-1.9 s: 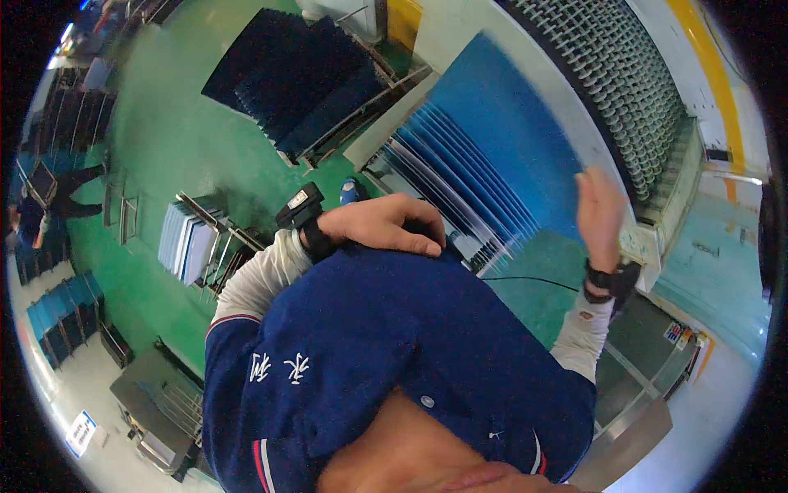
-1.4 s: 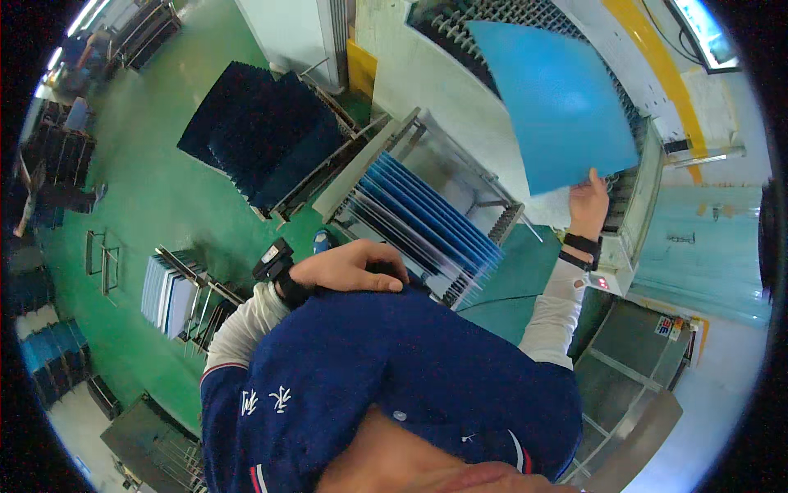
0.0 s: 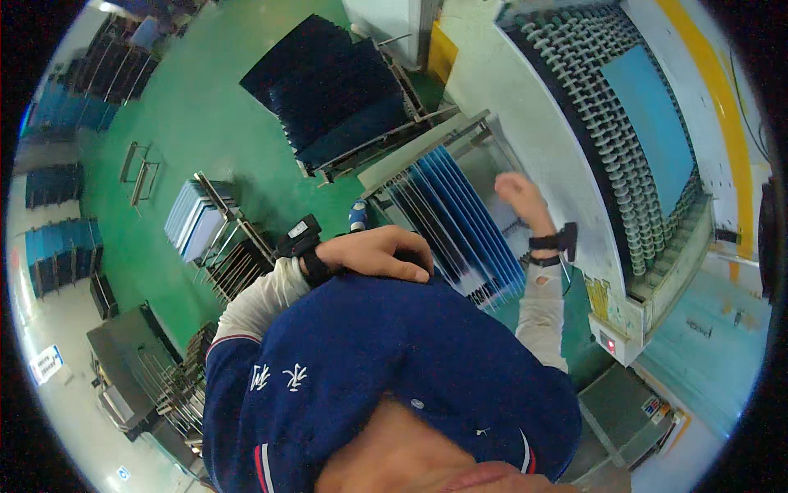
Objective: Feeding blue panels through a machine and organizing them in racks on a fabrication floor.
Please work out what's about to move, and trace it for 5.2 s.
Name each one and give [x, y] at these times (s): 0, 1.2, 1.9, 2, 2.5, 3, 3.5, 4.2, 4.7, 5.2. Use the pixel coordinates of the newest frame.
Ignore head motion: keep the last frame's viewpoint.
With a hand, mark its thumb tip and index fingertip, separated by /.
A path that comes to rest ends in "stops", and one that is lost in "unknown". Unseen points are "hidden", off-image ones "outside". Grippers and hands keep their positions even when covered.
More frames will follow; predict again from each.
blue panel: [480, 210] [470, 194] [634, 163] [637, 166] [619, 161] [620, 149] [674, 138] [665, 146] [699, 210] [699, 210]
right hand: [502, 184]/[501, 179] [500, 206]/[506, 208] [622, 239]/[631, 229] [625, 230]/[626, 221] [613, 205]/[604, 195] [607, 191]/[599, 186] [601, 169]/[617, 162] [603, 166]/[618, 160] [482, 191]/[489, 190] [476, 198]/[482, 206]

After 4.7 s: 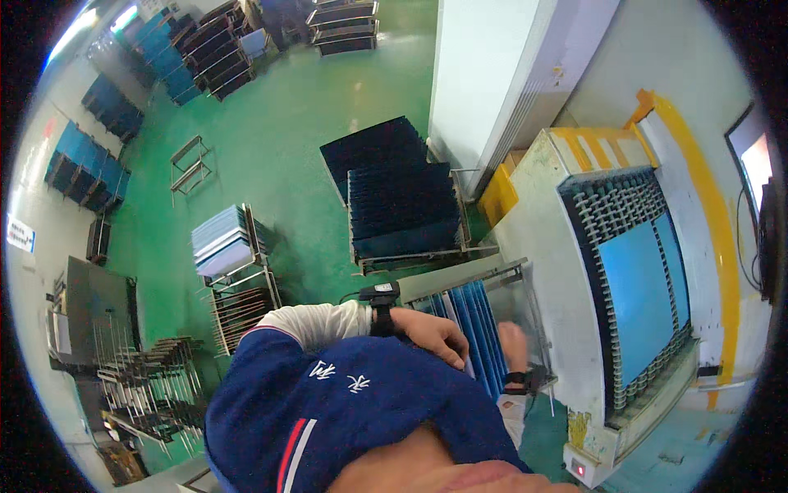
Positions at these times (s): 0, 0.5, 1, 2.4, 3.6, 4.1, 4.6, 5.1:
blue panel: [488, 327] [488, 327] [488, 327] [488, 327] [488, 327] [488, 327] [481, 317] [510, 339]
right hand: [505, 325]/[509, 326] [497, 330]/[498, 338] [501, 327]/[499, 338] [499, 328]/[499, 338] [500, 328]/[498, 339] [500, 327]/[499, 337] [496, 342]/[499, 349] [542, 352]/[547, 358]

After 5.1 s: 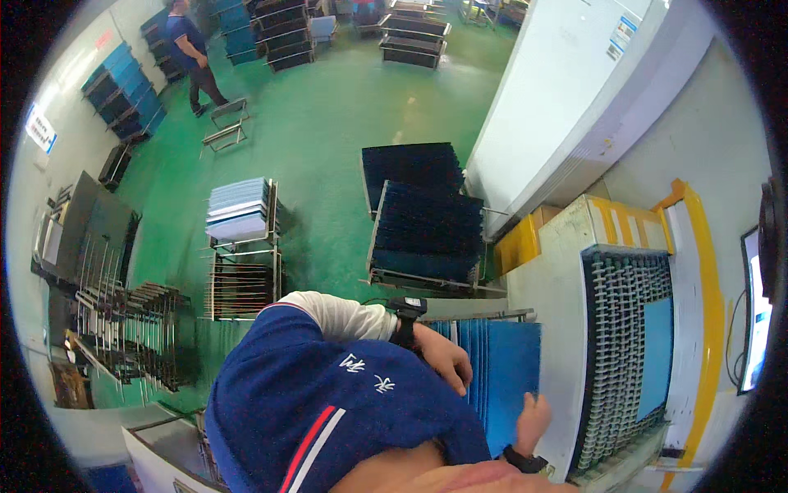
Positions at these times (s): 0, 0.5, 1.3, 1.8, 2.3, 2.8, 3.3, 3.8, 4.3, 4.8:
blue panel: [512, 376] [623, 358] [643, 370] [671, 370] [680, 335] stops
right hand: [528, 397]/[531, 404] [588, 421]/[593, 415] [588, 405]/[585, 398] [594, 390]/[588, 381] [509, 363]/[504, 363] [484, 367]/[479, 376] stops

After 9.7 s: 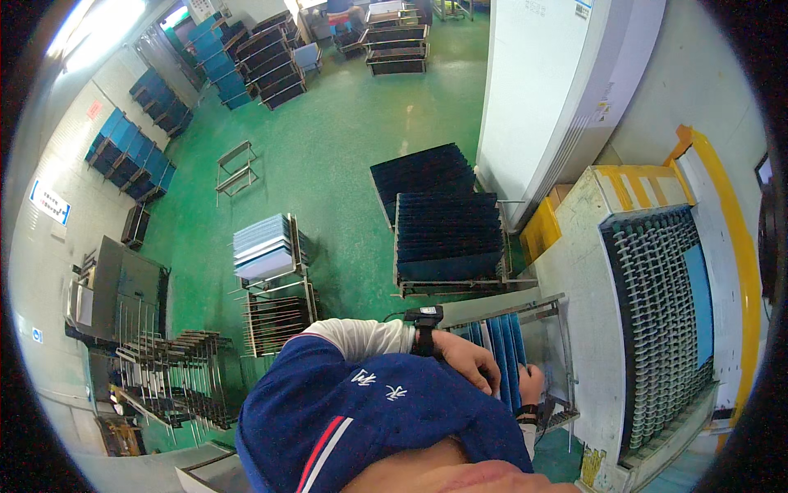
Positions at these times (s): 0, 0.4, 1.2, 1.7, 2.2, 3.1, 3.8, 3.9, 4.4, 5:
blue panel: [518, 349] [518, 349] [544, 370] [655, 328] [679, 345] [684, 324] stops
right hand: [521, 366]/[524, 371] [522, 365]/[525, 371] [568, 386]/[573, 397] [627, 401]/[641, 393] [657, 377]/[656, 375] [524, 372]/[521, 373] [522, 367]/[520, 376] [522, 368]/[521, 376] [521, 365]/[519, 376] [530, 374]/[527, 380]

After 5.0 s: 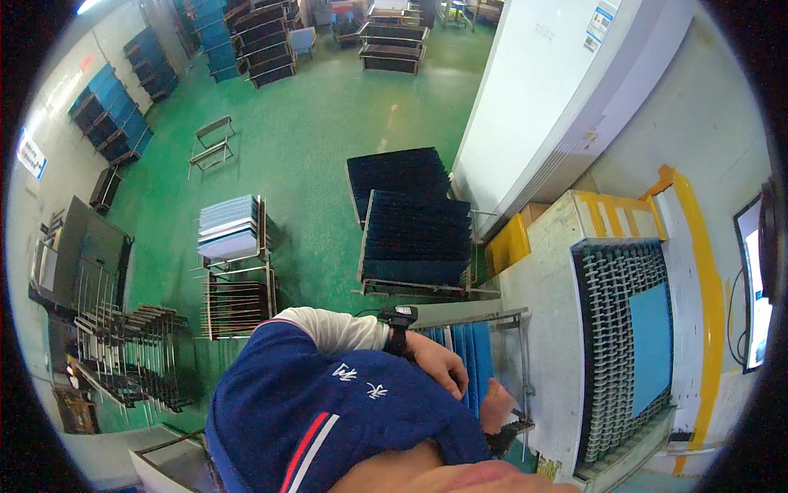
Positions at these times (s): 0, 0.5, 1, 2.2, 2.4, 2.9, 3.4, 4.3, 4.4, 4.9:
blue panel: [481, 364] [495, 378] [590, 364] [620, 354] [622, 353] [626, 362] stops
left hand: [456, 398]/[455, 400] [456, 399]/[454, 401] [458, 398]/[455, 400] [447, 396]/[453, 398] [449, 395]/[454, 397] [448, 397]/[453, 398] [453, 397]/[456, 397] [451, 398]/[452, 399] [449, 397]/[450, 399] [436, 391]/[440, 393]
right hand: [489, 383]/[486, 388] [510, 393]/[516, 401] [585, 422]/[585, 416] [578, 394]/[569, 387] [578, 392]/[572, 387] [584, 399]/[579, 392] [557, 378]/[548, 378] [472, 374]/[473, 382] stops

